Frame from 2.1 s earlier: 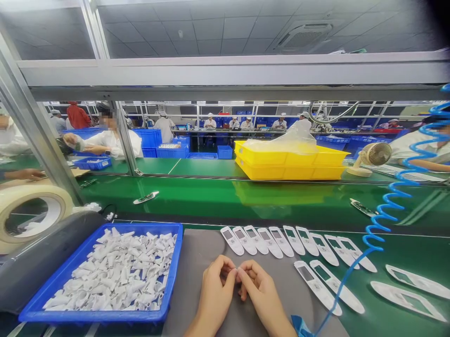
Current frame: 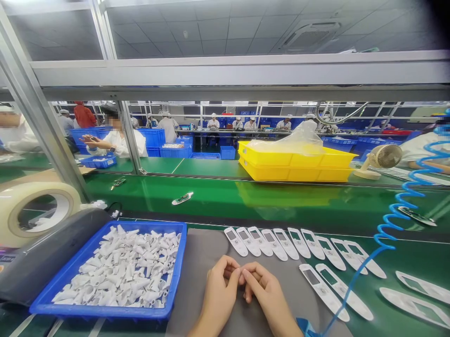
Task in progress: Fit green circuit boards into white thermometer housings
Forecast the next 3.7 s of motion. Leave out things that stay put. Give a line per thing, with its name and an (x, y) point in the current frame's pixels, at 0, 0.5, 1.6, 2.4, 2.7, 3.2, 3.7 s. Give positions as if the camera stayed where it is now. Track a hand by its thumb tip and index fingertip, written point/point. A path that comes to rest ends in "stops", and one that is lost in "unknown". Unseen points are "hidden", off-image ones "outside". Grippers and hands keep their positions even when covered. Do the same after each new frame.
right hand: (242, 268)/(242, 278) (243, 267)/(242, 274) (242, 269)/(240, 275) (243, 267)/(241, 271) (243, 269)/(239, 270) (242, 268)/(237, 268) (241, 269)/(239, 273)

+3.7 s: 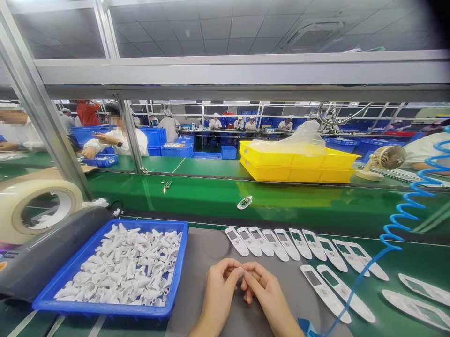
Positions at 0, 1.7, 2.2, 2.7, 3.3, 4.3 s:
green circuit board with display and wires: (167, 186) (167, 186) (167, 186) (176, 190) (202, 281) (247, 256)
left hand: (240, 268)/(245, 273) (228, 287)/(230, 286) (208, 251)/(206, 243) (197, 242)/(198, 240) (257, 278)/(265, 278) (251, 271)/(254, 260)

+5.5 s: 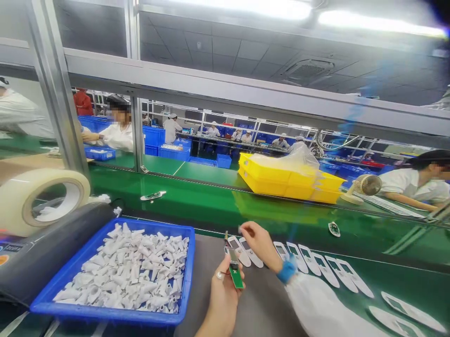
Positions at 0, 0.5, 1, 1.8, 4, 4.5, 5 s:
green circuit board with display and wires: (235, 270) (225, 265) (242, 271) (263, 263) (240, 280) (277, 291) (280, 291)
white thermometer housing: (239, 250) (240, 252) (248, 259) (251, 270) (240, 281) (256, 297) (256, 299)
white plastic probe tip: hidden hidden hidden hidden (234, 245) (278, 266) (277, 270)
left hand: (229, 253)/(237, 256) (219, 248)/(228, 249) (233, 250)/(242, 252) (256, 267)/(253, 260) (249, 266)/(248, 260) (266, 283)/(269, 278) (264, 285)/(267, 278)
right hand: (241, 229)/(240, 232) (230, 238)/(232, 239) (252, 252)/(248, 262) (259, 286)/(251, 266) (236, 242)/(234, 239) (283, 264)/(276, 261) (280, 264)/(274, 257)

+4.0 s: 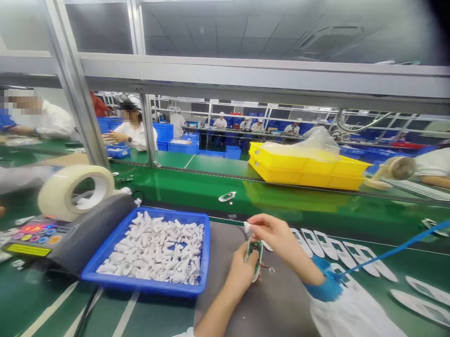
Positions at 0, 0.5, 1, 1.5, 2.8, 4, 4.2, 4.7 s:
green circuit board with display and wires: (255, 256) (274, 271) (274, 273) (272, 269) (273, 263) (270, 264) hidden hidden
white thermometer housing: (255, 261) (278, 273) (280, 274) (276, 270) (281, 263) (272, 266) (270, 265) (265, 263)
white plastic probe tip: (247, 228) (292, 247) (291, 251) (288, 249) (286, 251) hidden hidden hidden
left hand: (262, 248)/(262, 243) (279, 262)/(283, 259) (278, 264)/(280, 259) (276, 264)/(276, 255) (276, 263)/(280, 252) (270, 280)/(271, 269) unknown
right hand: (249, 226)/(247, 223) (297, 245)/(290, 243) (294, 246)/(288, 240) (294, 245)/(286, 240) (289, 249)/(287, 251) (284, 257)/(283, 262) (215, 271)/(216, 264) (22, 290)/(24, 291)

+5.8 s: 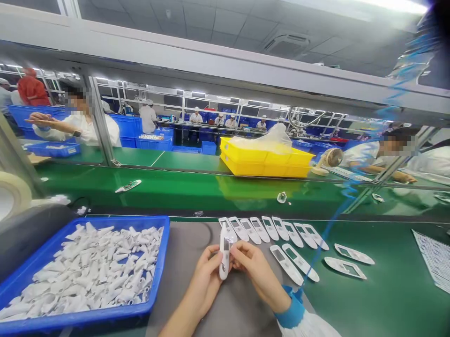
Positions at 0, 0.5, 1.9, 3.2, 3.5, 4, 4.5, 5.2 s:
green circuit board with display and wires: (226, 250) hidden (216, 248) (224, 252) (226, 254) (227, 250) (233, 252) (220, 237)
white thermometer housing: (225, 256) (226, 256) (217, 252) (225, 256) (227, 257) (227, 252) (233, 253) (222, 239)
white plastic probe tip: (224, 228) (226, 230) (208, 229) (212, 234) (215, 237) (205, 240) (209, 242) (208, 223)
left hand: (225, 249)/(224, 245) (227, 252)/(226, 248) (219, 242)/(216, 239) (224, 251)/(221, 238) (228, 257)/(226, 242) (222, 250)/(215, 240) (228, 255)/(221, 243) (211, 237)/(207, 235)
right hand: (231, 247)/(233, 255) (230, 246)/(233, 257) (222, 268)/(215, 258) (226, 260)/(214, 259) (224, 261)/(217, 263) (221, 266)/(216, 254) (218, 267)/(218, 265) (232, 236)/(230, 240)

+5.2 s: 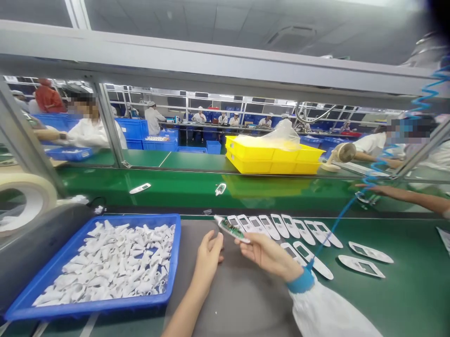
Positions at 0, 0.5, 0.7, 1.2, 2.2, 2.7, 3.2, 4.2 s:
green circuit board with display and wires: (233, 230) (279, 192) stops
white thermometer housing: (235, 232) (279, 193) stops
white thermometer housing: (140, 188) (140, 188) (140, 188) (140, 188) (140, 188) (140, 188) (140, 188) (201, 190)
left hand: (222, 233)/(217, 231) (221, 238)/(217, 238) (217, 235)/(214, 246) (220, 239)/(218, 240) (222, 241)/(221, 241) (221, 242)/(222, 242) (218, 240)/(216, 239) (199, 234)/(202, 237)
right hand: (242, 232)/(240, 235) (226, 199)/(224, 200) (214, 227)/(215, 229) (218, 234)/(211, 236) (218, 234)/(212, 236) (218, 234)/(212, 237) (218, 234)/(211, 231) (190, 201)/(197, 200)

